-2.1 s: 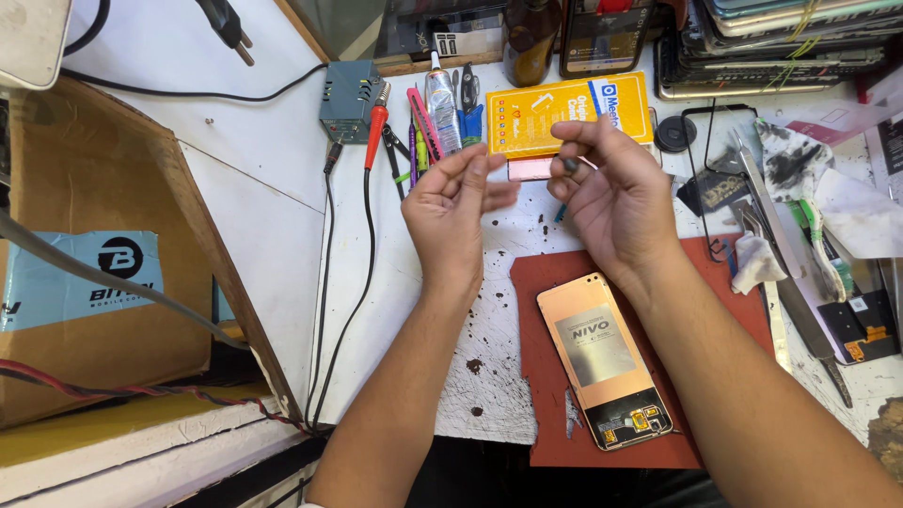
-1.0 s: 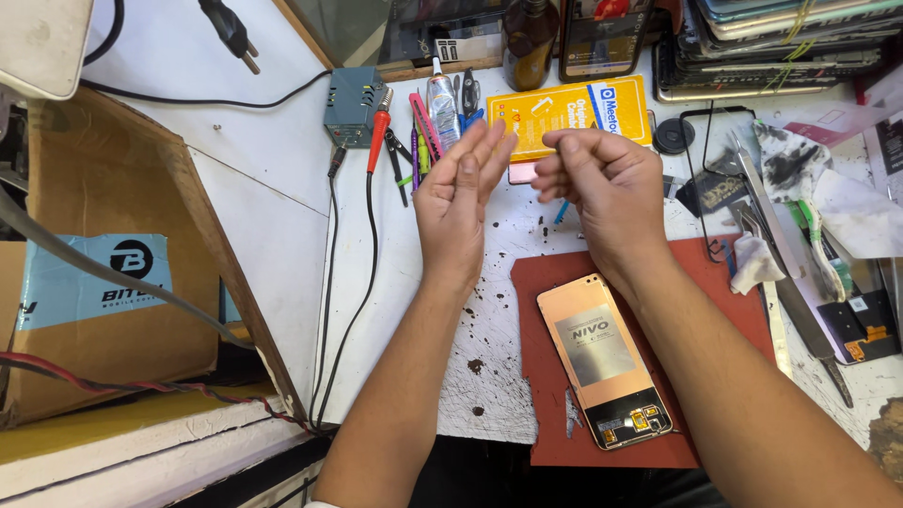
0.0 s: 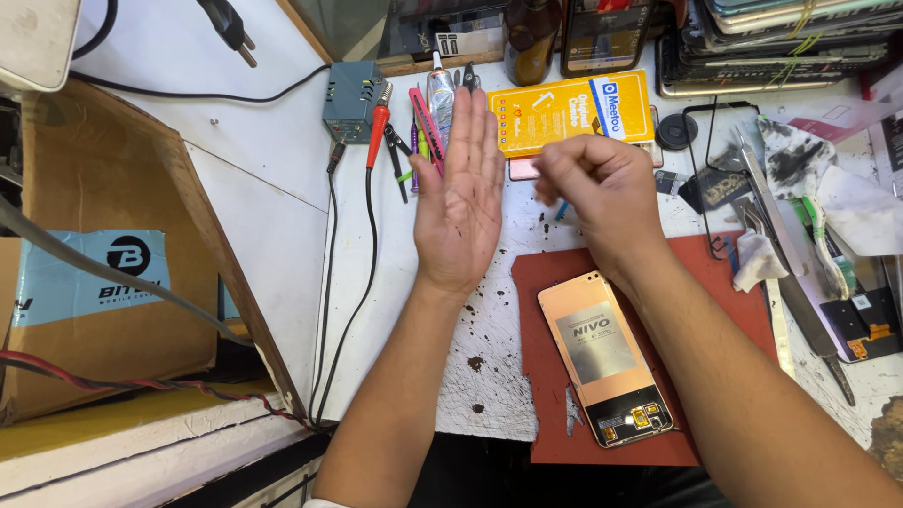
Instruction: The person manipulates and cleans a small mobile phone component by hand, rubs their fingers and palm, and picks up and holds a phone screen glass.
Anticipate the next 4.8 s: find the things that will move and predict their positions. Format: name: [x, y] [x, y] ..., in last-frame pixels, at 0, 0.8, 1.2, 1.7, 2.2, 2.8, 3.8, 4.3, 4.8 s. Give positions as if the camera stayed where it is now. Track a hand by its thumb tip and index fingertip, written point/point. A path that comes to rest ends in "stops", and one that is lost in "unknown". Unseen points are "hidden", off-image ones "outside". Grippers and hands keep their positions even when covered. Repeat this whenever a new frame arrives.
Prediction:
left hand: [415, 155]/[465, 93] [416, 155]/[478, 175] [415, 157]/[522, 109] [474, 181]/[530, 117] [425, 174]/[493, 105] [437, 176]/[496, 112] [418, 167]/[508, 103] [404, 168]/[469, 107] [407, 170]/[468, 111]
right hand: [554, 132]/[550, 171] [531, 166]/[518, 180] [540, 158]/[516, 178] [534, 161]/[515, 186] [520, 187]/[516, 169] [517, 188]/[512, 175] [513, 196]/[511, 183] [505, 216]/[510, 202] [483, 262]/[474, 241]

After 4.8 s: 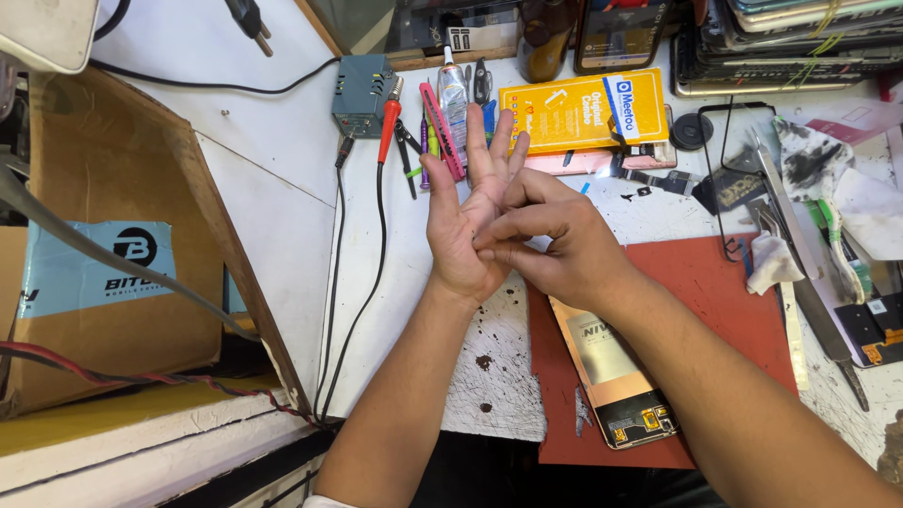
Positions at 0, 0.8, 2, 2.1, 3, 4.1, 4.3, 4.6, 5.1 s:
left hand: [413, 166]/[476, 105] [407, 166]/[477, 106] [410, 165]/[488, 106] stops
right hand: [489, 260]/[481, 239] [489, 249]/[478, 225] [487, 249]/[479, 225] [487, 250]/[480, 220] [489, 263]/[473, 226] [487, 265]/[475, 231] [485, 265]/[472, 226] [485, 268]/[470, 226] [489, 267]/[477, 240]

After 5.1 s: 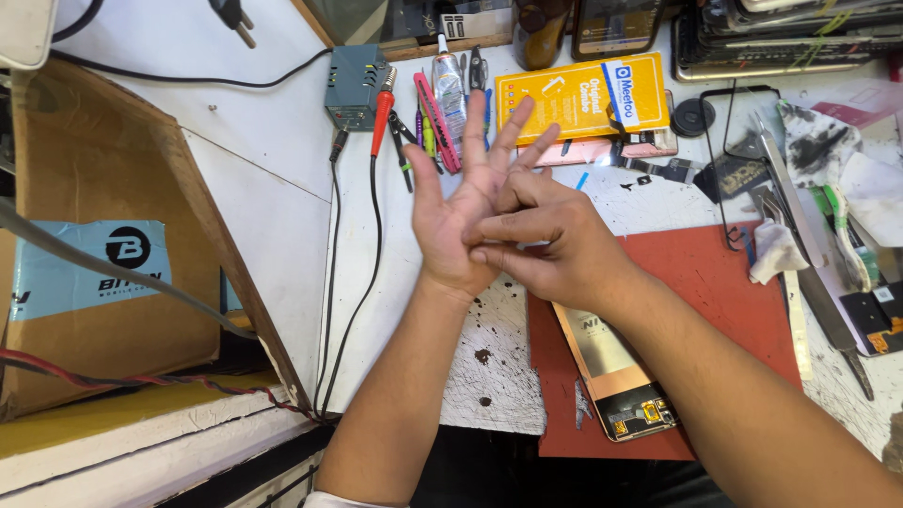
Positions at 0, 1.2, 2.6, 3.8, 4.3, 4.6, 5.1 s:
left hand: [400, 151]/[487, 92] [491, 149]/[514, 146] [527, 164]/[522, 136] [539, 168]/[542, 191] [523, 165]/[544, 188] [528, 174]/[529, 195] [542, 170]/[533, 172]
right hand: [487, 260]/[474, 233] [529, 198]/[520, 125] [561, 162]/[555, 155] [562, 145]/[566, 195] [562, 143]/[558, 178] [540, 156]/[549, 188] [561, 151]/[559, 191]

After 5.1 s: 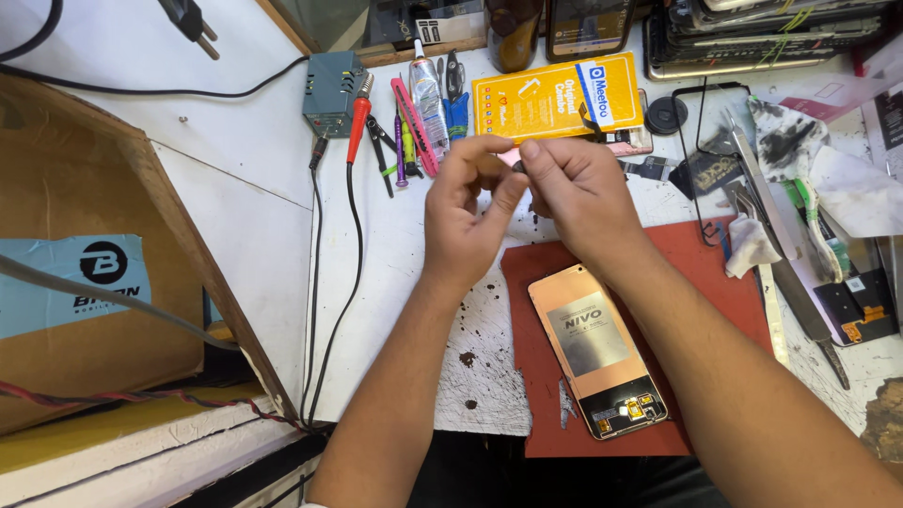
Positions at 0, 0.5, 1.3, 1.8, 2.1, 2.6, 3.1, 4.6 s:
small dark gray adhesive lump: [518, 168] [527, 178] [532, 178] [518, 172] [510, 169] [500, 178] [491, 187] [513, 172]
left hand: [512, 169]/[505, 171] [486, 162]/[503, 197] [538, 184]/[519, 164] [463, 162]/[482, 216] [499, 166]/[503, 190] [468, 155]/[492, 214] [473, 164]/[496, 208] [518, 177]/[504, 167]
right hand: [531, 150]/[532, 189] [523, 151]/[519, 182] [534, 142]/[519, 182] [497, 177]/[489, 159] [526, 156]/[529, 189] [514, 165]/[520, 181] [498, 183]/[493, 186] [521, 155]/[516, 188]

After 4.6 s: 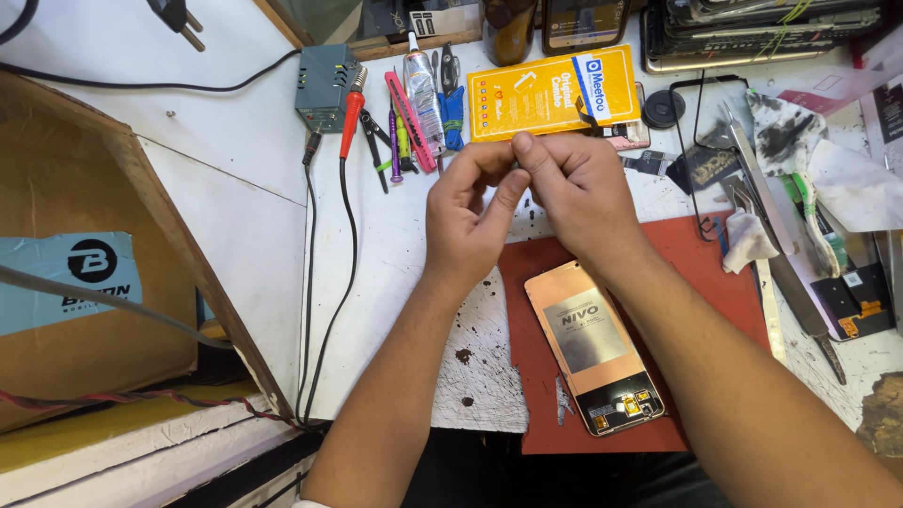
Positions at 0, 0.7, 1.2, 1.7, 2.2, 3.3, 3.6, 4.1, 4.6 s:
left hand: [521, 170]/[506, 161] [524, 167]/[505, 144] [487, 152]/[498, 199] [486, 159]/[494, 197] [502, 174]/[503, 158] [530, 168]/[509, 154] [491, 155]/[497, 191] [495, 153]/[500, 177] [531, 166]/[517, 169]
right hand: [524, 148]/[518, 182] [528, 139]/[524, 162] [513, 160]/[506, 158] [517, 164]/[524, 166] [512, 155]/[508, 187] [532, 127]/[537, 178] [503, 163]/[509, 152] [551, 120]/[531, 162] [545, 119]/[553, 196]

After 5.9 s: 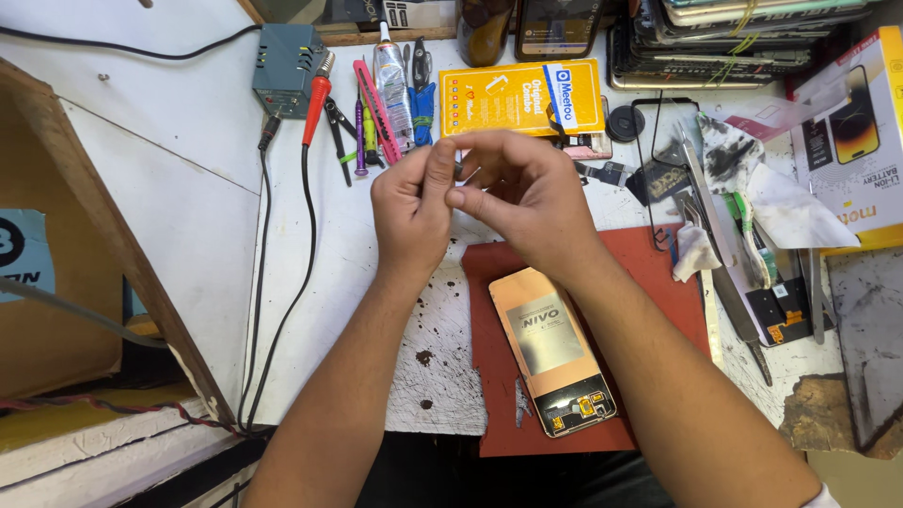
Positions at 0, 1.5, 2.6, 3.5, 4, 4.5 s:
small dark gray adhesive lump: [459, 181] [468, 162] [466, 163] [473, 167] [467, 178] [485, 159]
left hand: [440, 145]/[447, 187] [441, 144]/[451, 174] [452, 145]/[455, 171] [460, 152]/[457, 186] [456, 150]/[457, 212] [472, 164]/[462, 129]
right hand: [461, 195]/[463, 161] [487, 151]/[485, 171] [488, 169]/[488, 117] [491, 157]/[495, 178] [473, 187]/[479, 164] [493, 166]/[491, 146]

